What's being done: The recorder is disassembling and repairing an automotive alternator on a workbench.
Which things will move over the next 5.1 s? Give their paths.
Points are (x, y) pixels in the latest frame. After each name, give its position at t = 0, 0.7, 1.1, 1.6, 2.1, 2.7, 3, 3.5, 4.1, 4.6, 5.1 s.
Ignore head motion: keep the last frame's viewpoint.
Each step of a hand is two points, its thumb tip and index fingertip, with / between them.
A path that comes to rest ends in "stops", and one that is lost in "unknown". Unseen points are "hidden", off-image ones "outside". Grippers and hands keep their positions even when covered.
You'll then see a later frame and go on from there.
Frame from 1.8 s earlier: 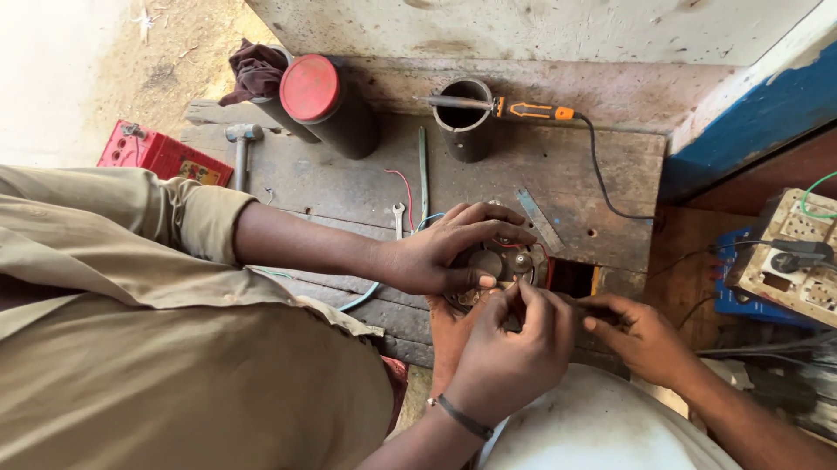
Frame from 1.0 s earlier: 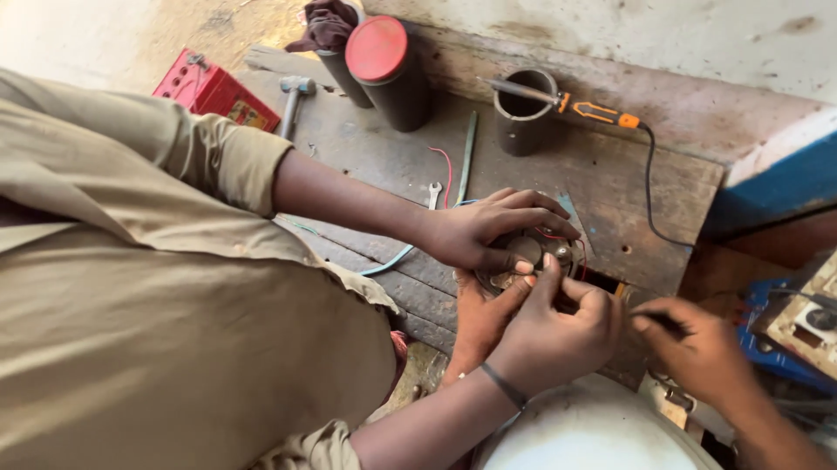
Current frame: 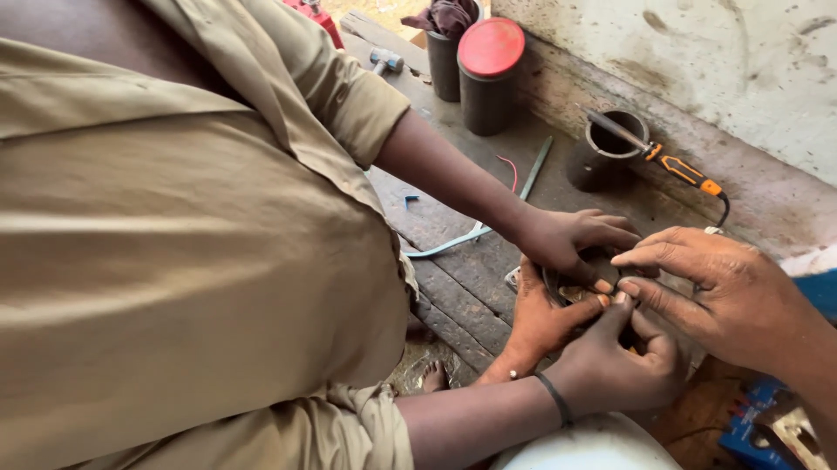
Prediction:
grey metal alternator: (591, 277) (604, 277) (597, 275) (593, 278) (596, 276) (605, 273) (615, 266) (628, 272) (640, 278) stops
small metal screw: hidden hidden hidden hidden hidden hidden hidden hidden (657, 315) (656, 317) (643, 334)
left hand: (621, 285)/(630, 319) (631, 293)/(637, 326) (627, 289)/(630, 315) (620, 291)/(627, 308) (622, 290)/(629, 322) (627, 286)/(636, 307) (637, 282)/(648, 307) (653, 294)/(662, 310) (659, 312)/(668, 318) (650, 301)/(650, 302) (674, 336)/(678, 337)
right hand: (629, 293)/(624, 266) (640, 275)/(629, 247) (625, 275)/(619, 254) (622, 274)/(617, 251) (692, 294)/(690, 275) (657, 387)/(663, 372) (650, 390)/(656, 378) (669, 371)/(673, 354) (678, 334)/(668, 310) (679, 337)/(666, 314) (679, 356)/(650, 344)

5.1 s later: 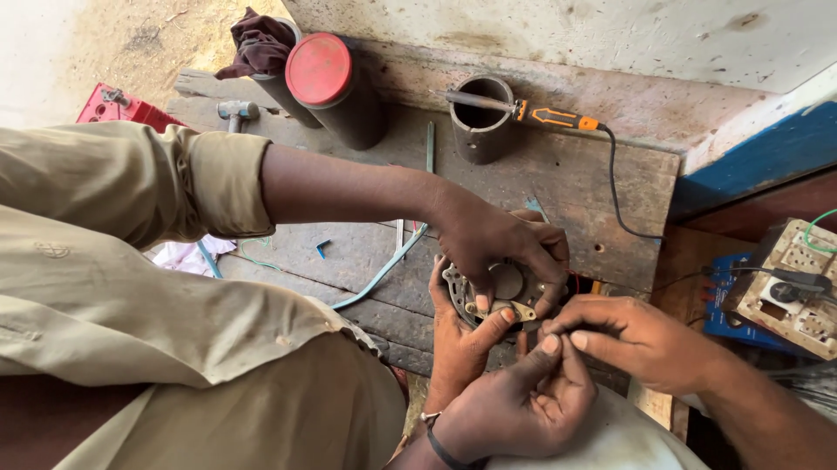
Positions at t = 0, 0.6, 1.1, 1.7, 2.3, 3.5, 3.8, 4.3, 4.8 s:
small metal screw: (540, 332) (578, 335) (592, 335) (576, 335) (545, 321) (551, 331) (543, 316) (529, 318) (542, 312)
left hand: (556, 336)/(558, 339) (555, 341)/(564, 340) (502, 300)/(483, 261) (505, 303)/(446, 253) (509, 301)/(449, 254) (508, 306)/(448, 253) (513, 310)/(448, 251) stops
right hand: (576, 343)/(551, 336) (599, 347)/(584, 339) (611, 346)/(601, 332) (588, 342)/(580, 334) (558, 336)/(553, 324) (572, 344)/(567, 325) (558, 332)/(557, 311) (542, 332)/(538, 315) (559, 319)/(552, 301)

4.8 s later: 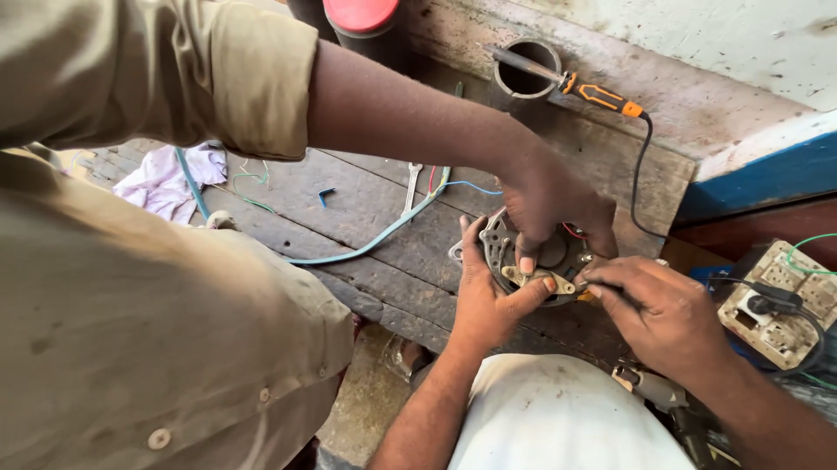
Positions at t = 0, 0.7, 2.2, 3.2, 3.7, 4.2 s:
right hand: (595, 295)/(592, 276) (580, 297)/(579, 279) (600, 302)/(582, 282) (597, 298)/(584, 283) (576, 295)/(566, 279) (577, 295)/(570, 283)

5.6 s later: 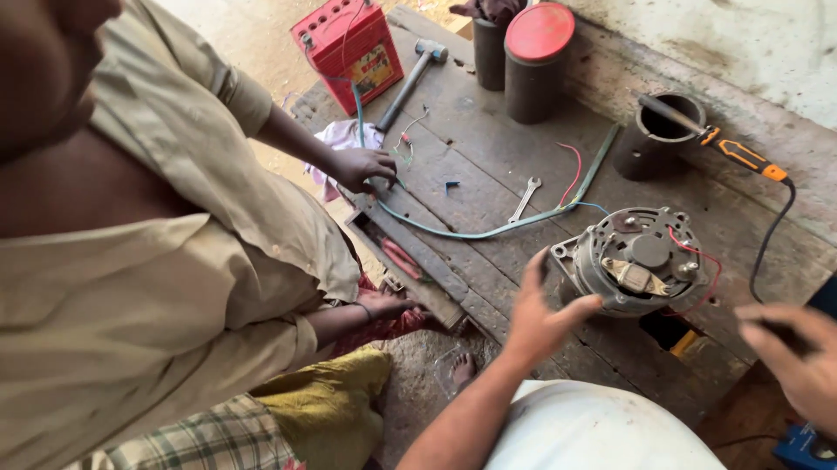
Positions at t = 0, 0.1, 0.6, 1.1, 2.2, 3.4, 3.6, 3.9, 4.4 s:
grey metal alternator: (637, 261) (637, 261) (637, 261) (637, 261) (637, 261) (637, 261) (637, 261) (661, 253) (621, 262)
left hand: (594, 303)/(543, 250) (541, 318)/(509, 286) (497, 394)/(477, 384) (475, 383)/(461, 373) (458, 313)/(433, 301) outside outside outside outside
right hand: (742, 333)/(743, 318) (751, 367)/(755, 358) (720, 365)/(728, 355) (672, 377)/(678, 365) (655, 391)/(661, 377) (711, 393)/(708, 378) (724, 369)/(719, 350) (702, 305)/(727, 242) (661, 261)/(669, 221)

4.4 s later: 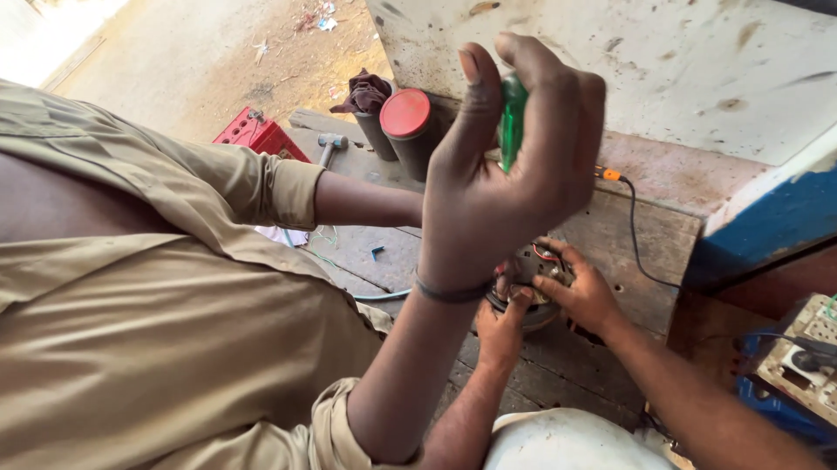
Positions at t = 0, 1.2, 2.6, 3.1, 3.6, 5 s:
grey metal alternator: (531, 285) hidden (543, 289) (545, 299) (532, 290) (480, 269)
left hand: (465, 30)/(480, 46) (470, 187)/(515, 161) (401, 117)/(456, 201) (414, 139)/(456, 216) (533, 301)/(515, 272) (651, 80)/(583, 107)
right hand: (538, 281)/(540, 244) (556, 270)/(550, 239) (559, 293)/(547, 252) (560, 297)/(551, 254) (560, 298)/(548, 256) (546, 270)/(535, 252)

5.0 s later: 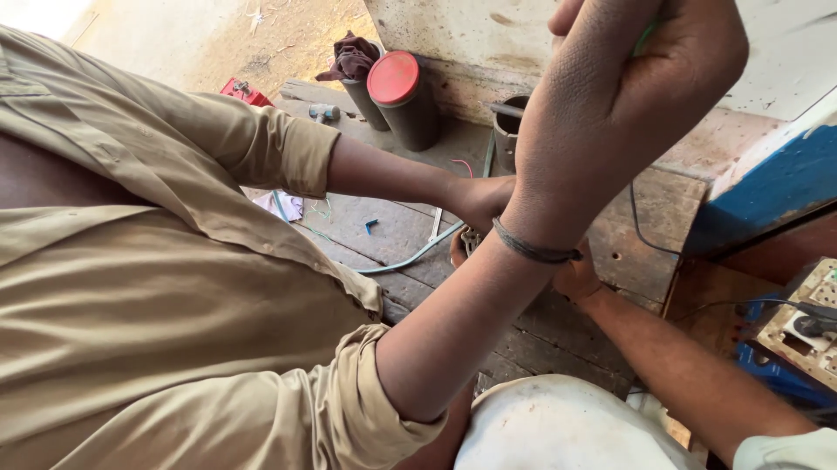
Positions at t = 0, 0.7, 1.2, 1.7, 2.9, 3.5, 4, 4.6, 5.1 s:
grey metal alternator: (473, 243) (491, 237) hidden hidden (500, 241) (487, 232) (482, 250) (508, 257) (522, 261)
left hand: (637, 12)/(564, 52) (526, 110)/(530, 109) (534, 195)/(584, 165) (500, 131)/(560, 174) (523, 220)/(546, 212) (542, 185)/(551, 196) (499, 74)/(505, 159) (557, 29)/(507, 96) (523, 11)/(513, 64)
right hand: (538, 241)/(527, 223) (549, 229)/(550, 212) (507, 104)/(597, 50) (483, 112)/(532, 108) (546, 234)/(529, 229) (544, 63)/(500, 145) (592, 97)/(562, 117) (501, 255)/(491, 235) (556, 248)/(533, 219)

